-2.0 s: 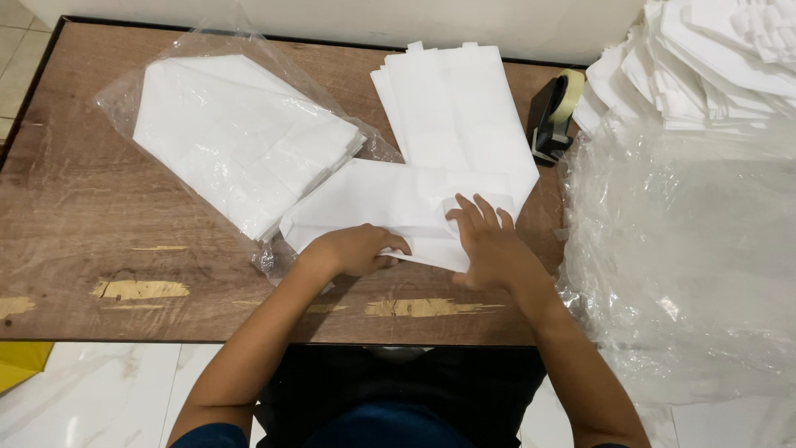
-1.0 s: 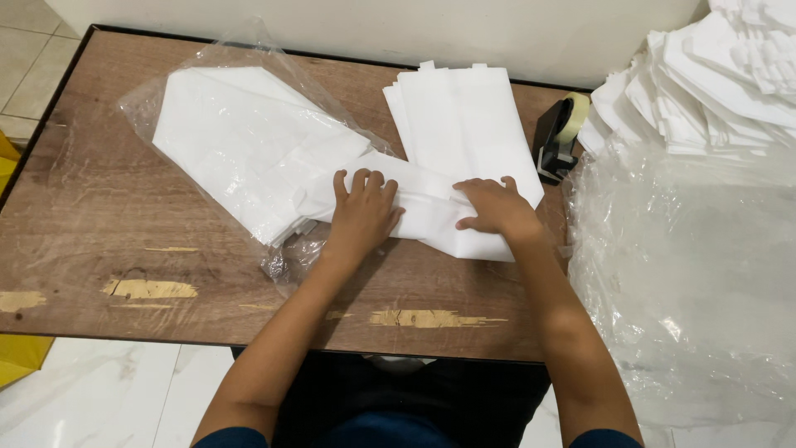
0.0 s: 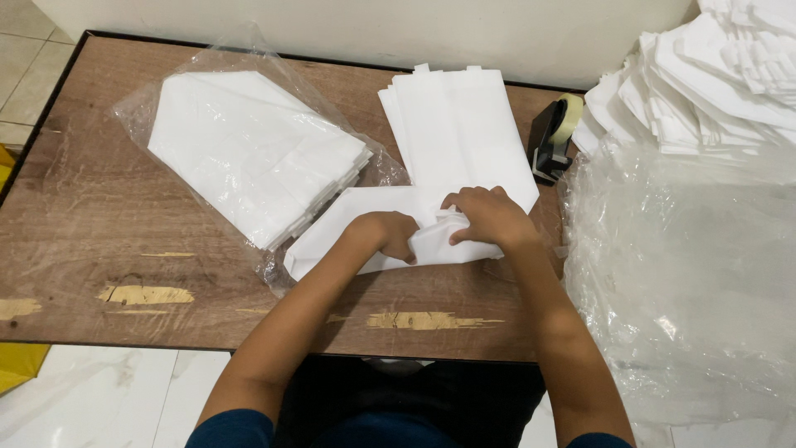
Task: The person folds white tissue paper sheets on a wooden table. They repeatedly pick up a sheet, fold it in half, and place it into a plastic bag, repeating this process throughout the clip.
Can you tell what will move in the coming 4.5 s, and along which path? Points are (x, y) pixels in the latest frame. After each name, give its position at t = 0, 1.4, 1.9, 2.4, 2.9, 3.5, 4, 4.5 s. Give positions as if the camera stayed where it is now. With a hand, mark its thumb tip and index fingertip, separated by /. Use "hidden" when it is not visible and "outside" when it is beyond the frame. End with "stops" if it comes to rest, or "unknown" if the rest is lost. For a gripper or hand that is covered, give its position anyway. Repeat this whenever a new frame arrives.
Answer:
white folded bag with handles: (400, 228) (416, 243) (419, 246) (420, 245) (422, 251) (424, 260) (453, 222) (452, 228)
left hand: (414, 263)/(412, 240) (412, 234)/(411, 210) (427, 236)/(413, 218) (396, 238)/(376, 226) (403, 250)/(403, 231) (412, 272)/(411, 251) (329, 281)/(319, 254) (319, 242)/(322, 236)
right hand: (452, 245)/(445, 209) (453, 229)/(445, 207) (441, 246)/(440, 224) (458, 257)/(462, 236) (461, 254)/(461, 244) (428, 269)/(420, 252) (474, 250)/(472, 222) (463, 245)/(467, 204)

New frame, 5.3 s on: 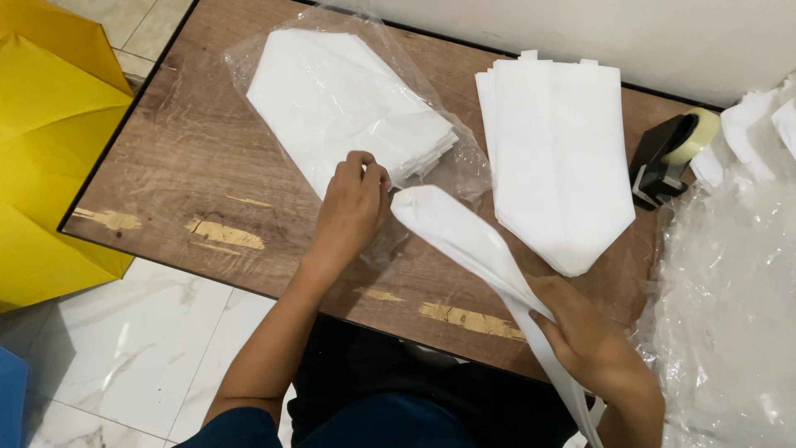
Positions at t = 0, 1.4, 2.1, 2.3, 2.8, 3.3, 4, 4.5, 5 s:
white folded bag with handles: (507, 284) (424, 252) (413, 218) (411, 213) (396, 193) (388, 156) (360, 123) (350, 117) (347, 114)
left hand: (381, 181)/(380, 183) (397, 197)/(404, 187) (393, 209)/(403, 202) (397, 212)/(405, 204) (390, 214)/(409, 196) (398, 215)/(409, 204) (393, 225)/(407, 210) (402, 224)/(412, 210) (354, 211)/(304, 197)
right hand: (535, 315)/(516, 282) (428, 226)/(459, 188) (474, 274)/(511, 251) (484, 258)/(492, 248) (460, 252)/(487, 224) (432, 219)/(464, 187) (399, 203)/(435, 170) (379, 181)/(436, 144) (344, 226)/(333, 192)

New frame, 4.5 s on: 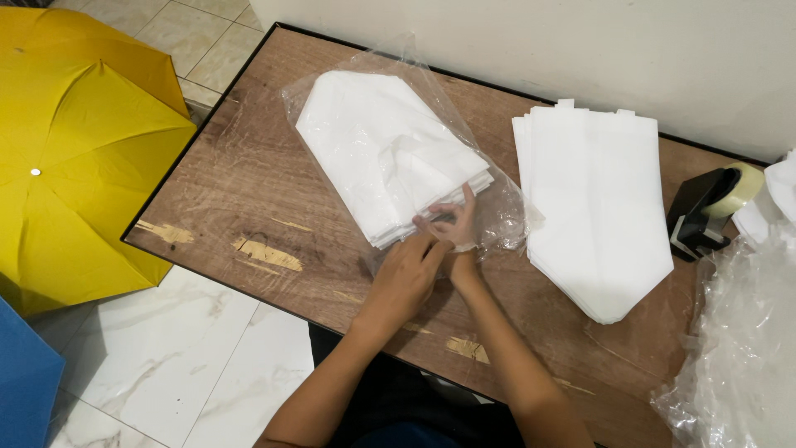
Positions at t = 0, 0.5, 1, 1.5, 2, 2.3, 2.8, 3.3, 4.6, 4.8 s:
white folded bag with handles: (597, 209) (597, 209) (597, 209) (597, 209) (597, 209) (597, 209) (597, 209) (597, 209) (592, 228) (534, 219)
left hand: (436, 261)/(447, 248) (392, 245)/(345, 228) (403, 264)/(360, 229) (402, 265)/(371, 229) (397, 281)/(387, 267) (401, 276)/(399, 276) (414, 267)/(411, 246) (445, 301)/(442, 293) (513, 257)/(545, 250) (446, 229)/(459, 207)
right hand: (416, 217)/(472, 185) (380, 257)/(372, 225) (381, 243)/(360, 229) (385, 220)/(361, 205) (376, 250)/(378, 208) (375, 223)/(365, 214) (388, 226)/(399, 191) (545, 289)/(557, 259) (646, 284)/(711, 298) (677, 282)/(744, 306)

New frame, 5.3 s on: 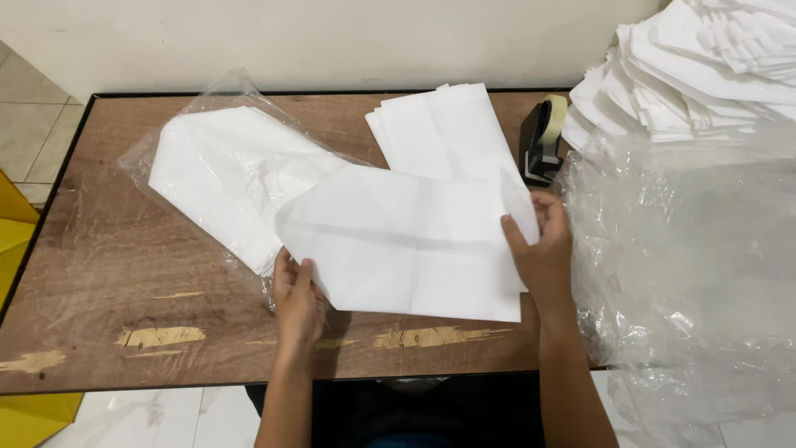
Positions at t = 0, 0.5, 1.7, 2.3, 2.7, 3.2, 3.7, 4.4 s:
white folded bag with handles: (408, 243) (397, 250) (398, 254) (406, 242) (410, 246) (409, 268) stops
left hand: (304, 267)/(294, 248) (379, 285)/(377, 261) (425, 293)/(429, 296) (395, 278)/(416, 241) (384, 274)/(377, 257) (410, 323)/(396, 280) (412, 330)/(395, 275) (402, 309)/(399, 267)
right hand: (506, 217)/(529, 198) (460, 269)/(459, 242) (463, 281)/(443, 267) (453, 254)/(452, 219) (435, 254)/(447, 228) (455, 249)/(455, 213) (451, 254)/(450, 246) (452, 295)/(455, 269)

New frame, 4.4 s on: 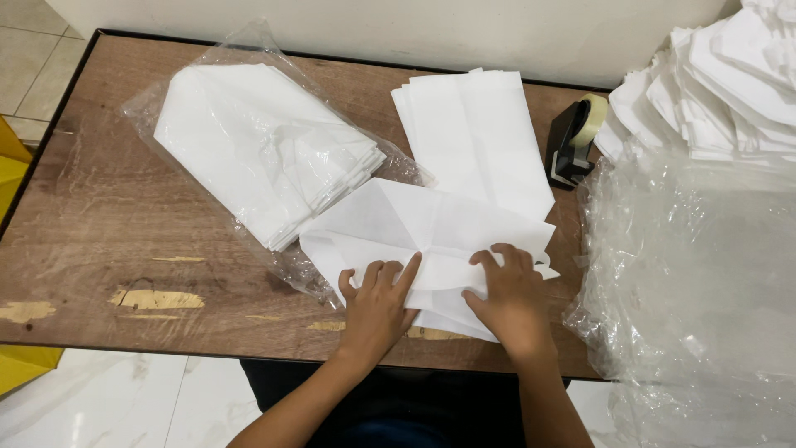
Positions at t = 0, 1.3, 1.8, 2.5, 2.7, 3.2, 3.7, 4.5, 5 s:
white folded bag with handles: (425, 258) (437, 266) (439, 262) (439, 265) (439, 266) (434, 275) (433, 285) (453, 235) (432, 220)
left hand: (413, 300)/(416, 258) (332, 244)/(331, 237) (348, 260)/(329, 238) (351, 262)/(338, 245) (366, 277)/(351, 233) (383, 292)/(383, 248) (369, 282)/(369, 261) (351, 280)/(322, 254) (385, 278)/(365, 240)
right hand: (470, 294)/(475, 267) (505, 275)/(551, 220) (511, 252)/(533, 237) (517, 263)/(551, 235) (529, 271)/(525, 247) (503, 307)/(519, 258) (481, 271)/(502, 204) (608, 265)/(597, 269) (455, 310)/(474, 297)

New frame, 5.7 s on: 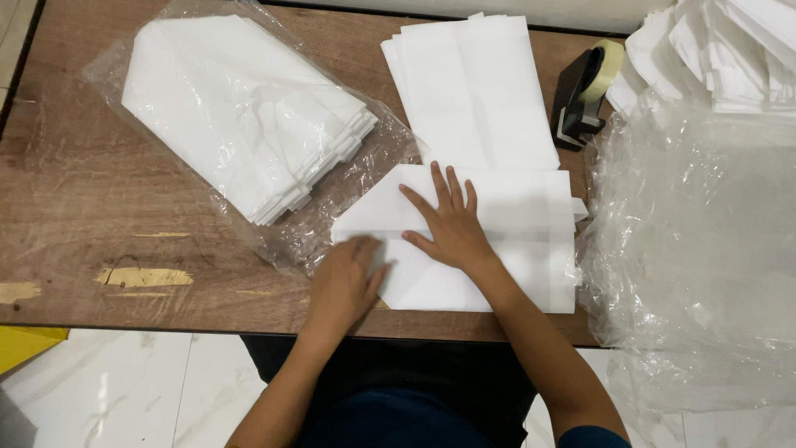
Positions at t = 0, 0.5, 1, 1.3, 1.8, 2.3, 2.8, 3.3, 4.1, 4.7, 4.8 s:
left hand: (390, 268)/(382, 244) (379, 253)/(378, 234) (395, 255)/(396, 244) (387, 249)/(387, 244) (391, 251)/(394, 239) (394, 255)/(389, 249) (393, 255)/(392, 256) (338, 233)/(330, 240) (336, 232)/(334, 221) (333, 233)/(337, 217) (336, 238)/(333, 213)
right hand: (401, 232)/(402, 185) (385, 248)/(380, 213) (392, 259)/(391, 221) (393, 258)/(395, 229) (396, 241)/(402, 242) (393, 247)/(401, 245) (394, 248)/(398, 242) (387, 244)/(382, 218) (386, 248)/(372, 231) (382, 258)/(351, 236) (382, 260)/(350, 235)

